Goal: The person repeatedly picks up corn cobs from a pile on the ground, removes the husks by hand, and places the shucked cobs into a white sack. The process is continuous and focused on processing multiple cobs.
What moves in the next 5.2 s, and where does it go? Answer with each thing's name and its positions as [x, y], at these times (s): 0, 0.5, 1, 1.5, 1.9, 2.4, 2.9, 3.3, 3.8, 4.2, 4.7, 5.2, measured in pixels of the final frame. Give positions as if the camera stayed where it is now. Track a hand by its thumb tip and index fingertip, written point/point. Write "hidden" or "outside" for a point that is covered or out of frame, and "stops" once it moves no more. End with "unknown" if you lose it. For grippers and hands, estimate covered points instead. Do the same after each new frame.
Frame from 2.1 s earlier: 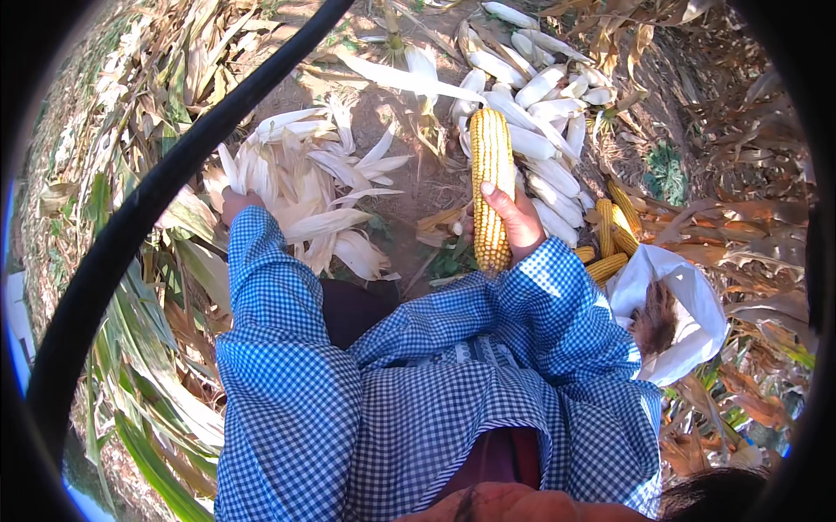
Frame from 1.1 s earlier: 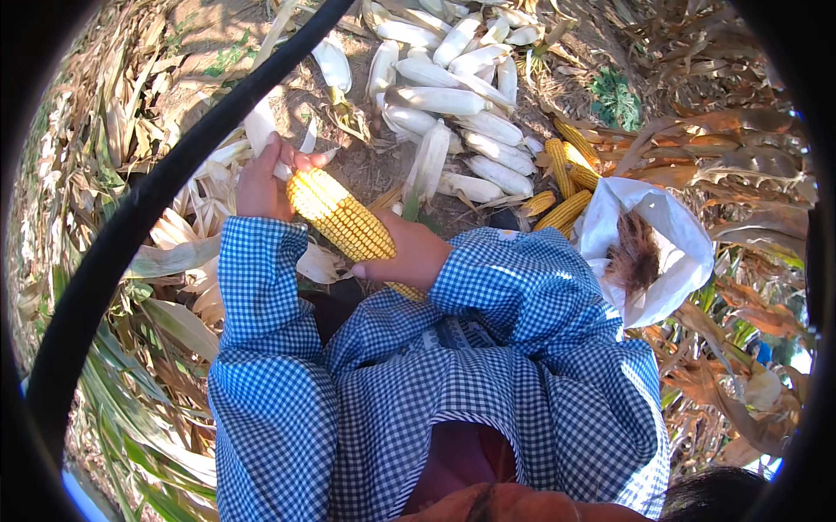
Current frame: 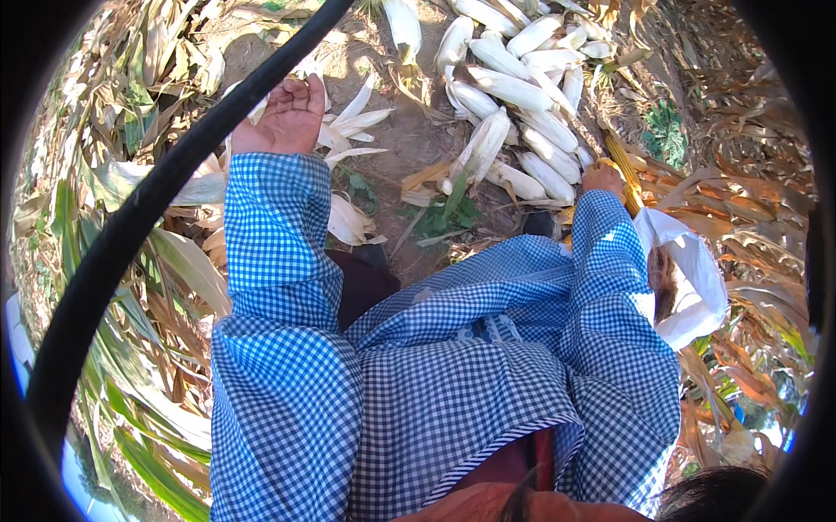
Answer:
large ear of yellow corn: [479, 151] [485, 137] [501, 107] [492, 150] [511, 121] [505, 124] [476, 101] [411, 119] [278, 102] [265, 93] [464, 123] [481, 119]
left hand: [239, 109]/[280, 83] [223, 120]/[262, 102] [338, 81]/[354, 86] [487, 176]/[479, 128] [491, 173]/[457, 123] [504, 176]/[469, 123] [498, 144]/[457, 106] [390, 73]/[415, 86] [230, 96]/[265, 81] [209, 101]/[242, 80] [415, 79]/[468, 79] [434, 91]/[469, 89]
right hand: [586, 176]/[598, 166] [469, 159]/[461, 151] [510, 137]/[526, 106] [540, 103]/[521, 86] [561, 72]/[528, 67] [547, 75]/[533, 63] [532, 75]/[511, 62] [490, 87]/[467, 89] [555, 114]/[534, 100] [656, 114]/[651, 98] [492, 107]/[483, 64] [514, 82]/[497, 71]

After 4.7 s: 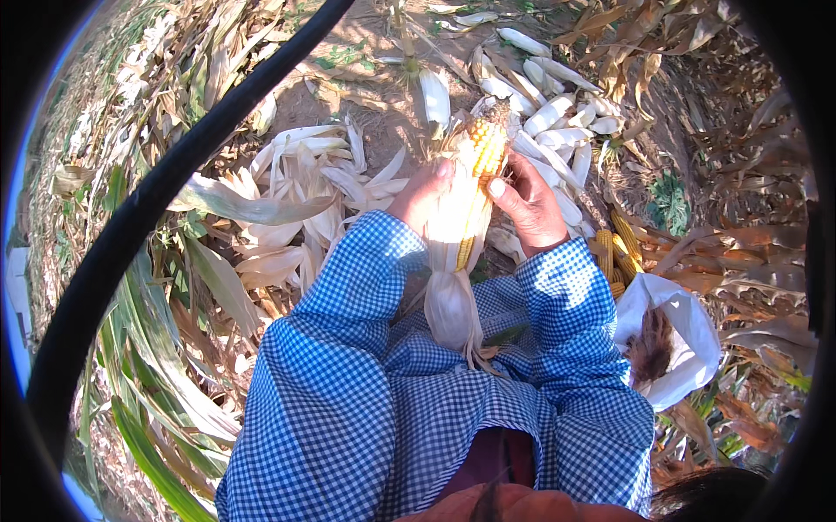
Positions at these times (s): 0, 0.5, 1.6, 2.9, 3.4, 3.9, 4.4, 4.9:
large ear of yellow corn: [468, 193] [483, 191] [482, 186] [295, 151] [318, 147] [338, 136] [486, 207] [460, 230]
bunch of pale corn husks: hidden hidden hidden [415, 188] [420, 185] [424, 186] [492, 86] [451, 91]
tuft of brown corn silk: hidden hidden hidden [605, 178] [666, 244] hidden hidden hidden
left hand: [438, 157]/[480, 158] [453, 167]/[483, 166] [458, 168]/[473, 163] [260, 131]/[276, 127] [299, 119]/[293, 112] [378, 132]/[352, 112] [468, 205]/[462, 173] [394, 130]/[427, 130]
right hand: [493, 182]/[492, 147] [516, 161]/[504, 152] [516, 162]/[509, 158] [593, 172]/[591, 163] [659, 236]/[658, 235] [638, 235]/[636, 222] [491, 205]/[481, 182] [469, 230]/[454, 205]

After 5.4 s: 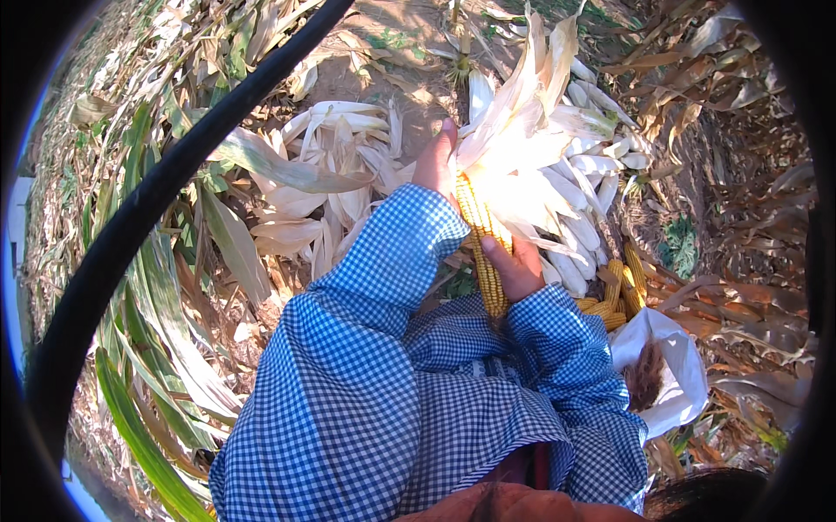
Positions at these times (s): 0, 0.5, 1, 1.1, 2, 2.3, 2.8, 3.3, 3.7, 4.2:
large ear of yellow corn: [485, 244] [486, 245] [496, 233] [495, 230] [517, 223] [522, 214] [468, 219] [475, 219] [479, 208] [482, 216]
bunch of pale corn husks: [516, 137] [486, 129] [485, 127] [489, 124] [317, 110] [347, 140] hidden hidden hidden hidden
pale inner corn husks: hidden hidden hidden hidden [475, 146] [518, 140] [471, 147] [481, 149] [441, 114] [475, 127]
left hand: [447, 123]/[490, 133] [450, 137]/[459, 141] [451, 144]/[456, 149] [449, 140]/[452, 147] [265, 121]/[256, 122] [460, 173]/[448, 159] [455, 135]/[452, 129] [467, 170]/[463, 166] [441, 137]/[435, 137] [470, 151]/[483, 163]
right hand: [487, 239]/[484, 217] [478, 244]/[492, 208] [484, 244]/[502, 203] [484, 240]/[502, 202] [536, 210]/[509, 211] [516, 208]/[532, 188] [470, 258]/[498, 207] [477, 259]/[508, 209] [489, 256]/[519, 201] [484, 258]/[517, 205]

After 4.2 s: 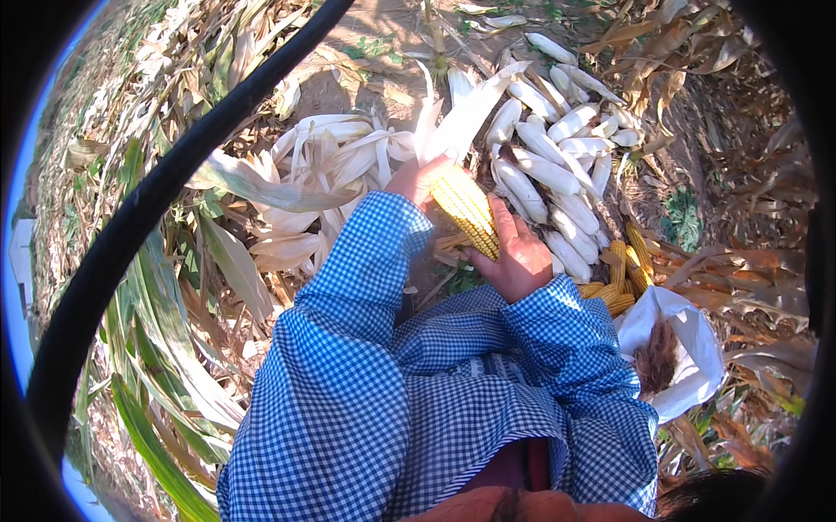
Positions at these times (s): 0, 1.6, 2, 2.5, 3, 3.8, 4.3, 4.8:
large ear of yellow corn: [466, 211] [637, 246] [617, 257] hidden hidden hidden hidden hidden
small ear of orange-yellow corn: [543, 252] [543, 252] [543, 252] [528, 221] [559, 182] [522, 179] [544, 204] [542, 193]
pale inner corn husks: [455, 124] [407, 151] stops
left hand: [446, 148]/[462, 159] [300, 148]/[297, 159] [326, 126]/[324, 126] [369, 149]/[371, 143] [417, 152]/[425, 148] [493, 207]/[495, 179] [505, 200]/[512, 194] [503, 209]/[495, 191]
right hand: [473, 254]/[500, 196] [626, 259]/[648, 260] [611, 272]/[620, 266] [532, 260]/[538, 248] [570, 220]/[585, 199] [544, 174]/[532, 165] [530, 173]/[528, 156] [539, 182]/[538, 179]

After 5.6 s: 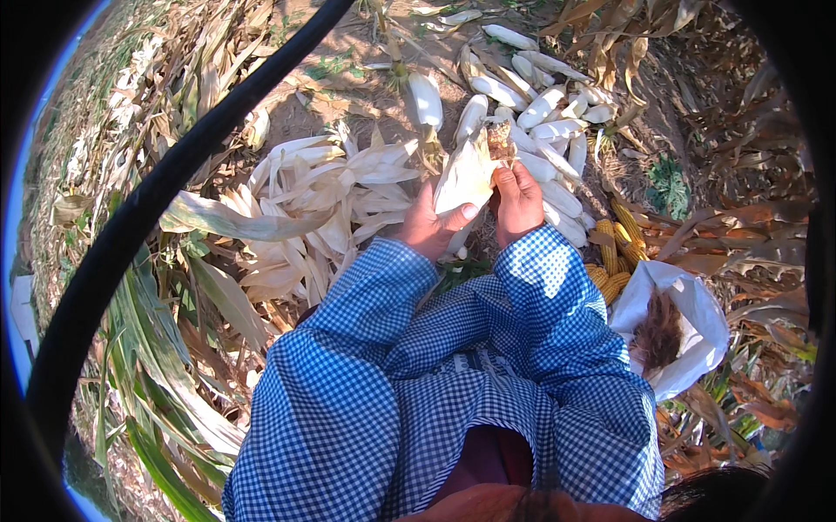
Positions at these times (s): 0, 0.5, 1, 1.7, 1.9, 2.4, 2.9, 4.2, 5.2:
small ear of orange-yellow corn: [468, 185] [423, 191] [316, 168] [455, 187] [470, 221] [470, 209] [475, 199] [316, 160] [463, 228]
tuft of brown corn silk: hidden hidden hidden hidden hidden hidden hidden [590, 191] [502, 229]
left hand: [477, 205]/[460, 176] [412, 161]/[428, 166] [276, 160]/[308, 157] [435, 168]/[457, 159] [464, 185]/[488, 188] [449, 174]/[479, 181] [491, 212]/[464, 168] [270, 149]/[305, 135] [468, 180]/[486, 186]
right hand: [498, 166]/[486, 156] [469, 172]/[451, 175] [505, 185]/[489, 184] [509, 167]/[498, 150] [485, 177]/[487, 153] [511, 167]/[489, 154] [503, 169]/[494, 159] [606, 155]/[599, 144] [489, 184]/[473, 173]

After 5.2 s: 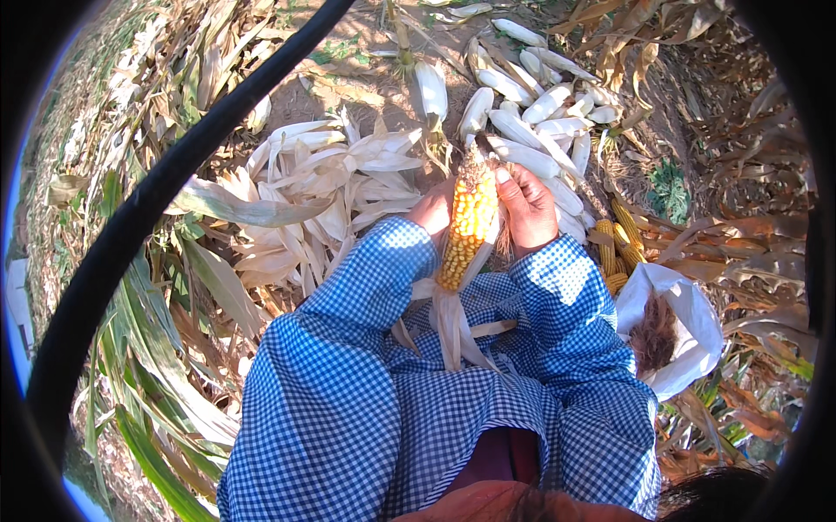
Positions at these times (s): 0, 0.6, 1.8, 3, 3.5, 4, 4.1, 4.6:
small ear of orange-yellow corn: [468, 219] [481, 179] [316, 141] [480, 220] [441, 236] stops
tuft of brown corn silk: [508, 222] [510, 202] [678, 239] hidden hidden hidden hidden hidden
left hand: [476, 171]/[493, 178] [457, 158]/[470, 154] [275, 118]/[297, 119] [459, 158]/[447, 143] [403, 132]/[423, 121] [391, 131]/[425, 133] [390, 132]/[423, 132] [385, 134]/[410, 128]
right hand: [498, 176]/[482, 164] [517, 164]/[507, 157] [694, 242]/[694, 238] [494, 185]/[483, 164] [426, 228]/[424, 207] [418, 221]/[420, 198] [418, 221]/[420, 197] [424, 217]/[425, 193]

